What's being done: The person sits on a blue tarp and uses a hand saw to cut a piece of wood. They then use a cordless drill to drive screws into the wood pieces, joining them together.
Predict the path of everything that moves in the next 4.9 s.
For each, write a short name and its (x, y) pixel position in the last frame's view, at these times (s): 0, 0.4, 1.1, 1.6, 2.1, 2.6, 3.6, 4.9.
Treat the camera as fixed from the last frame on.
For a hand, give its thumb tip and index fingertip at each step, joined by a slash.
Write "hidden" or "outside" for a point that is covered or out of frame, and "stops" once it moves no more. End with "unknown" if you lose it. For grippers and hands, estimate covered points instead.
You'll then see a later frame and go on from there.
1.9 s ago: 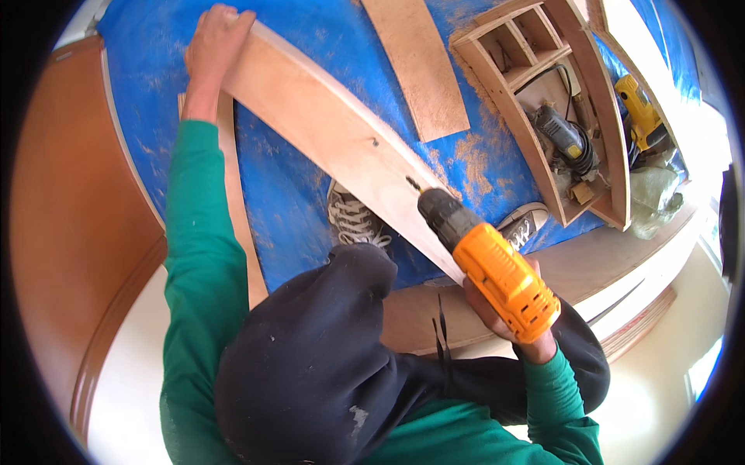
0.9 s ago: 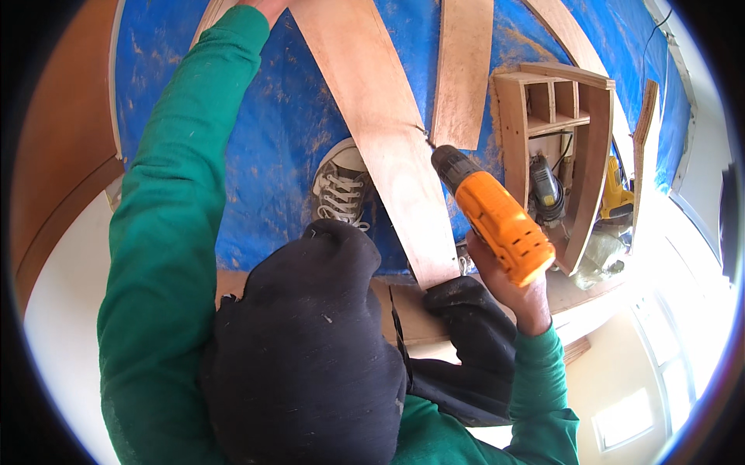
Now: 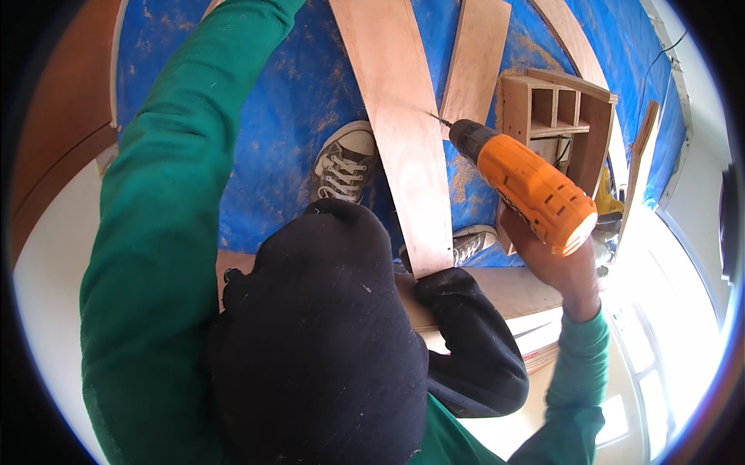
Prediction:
orange cordless drill: (524, 186) (520, 187) (507, 194) (504, 190) (498, 186) (520, 213) (573, 340) (465, 286)
L-shaped joined plywood boards: (399, 110) (402, 110) (407, 120) (410, 125) (410, 124) (393, 105) hidden (409, 138)
right hand: (506, 220)/(511, 191) (506, 223)/(512, 183) (497, 221)/(511, 193) (500, 215)/(506, 183) (498, 195)/(509, 175) (520, 217)/(532, 195) (538, 333)/(552, 315) (437, 293)/(436, 283)

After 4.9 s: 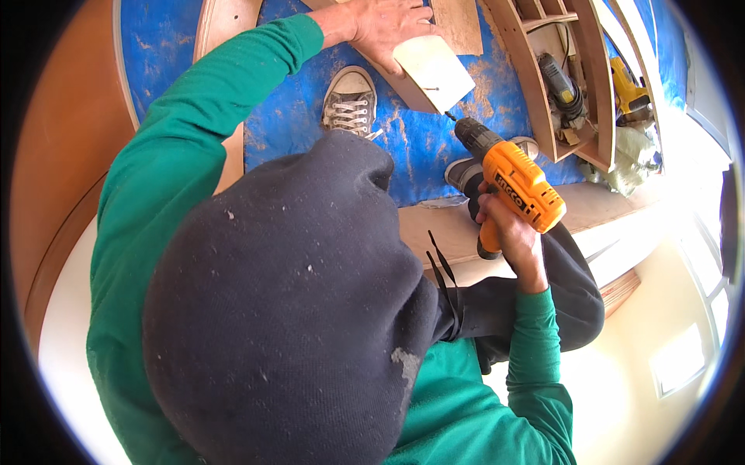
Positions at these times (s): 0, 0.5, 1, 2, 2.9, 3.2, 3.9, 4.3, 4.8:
orange cordless drill: (513, 184) (529, 168) (525, 162) (511, 151) (500, 151) (493, 150) (491, 146) (482, 145) (577, 187)
left hand: (389, 72)/(437, 30) (388, 76)/(438, 33) (388, 77)/(441, 33) (389, 79)/(439, 34) (396, 79)/(441, 36) (398, 82)/(442, 38) (398, 83)/(464, 36) (393, 81)/(453, 38) (399, 70)/(436, 37)
right hand: (487, 197)/(484, 189) (502, 189)/(499, 178) (501, 188)/(498, 172) (499, 184)/(495, 151) (489, 179)/(510, 153) (488, 173)/(507, 148) (489, 162)/(504, 139) (493, 140)/(503, 124) (545, 198)/(549, 181)

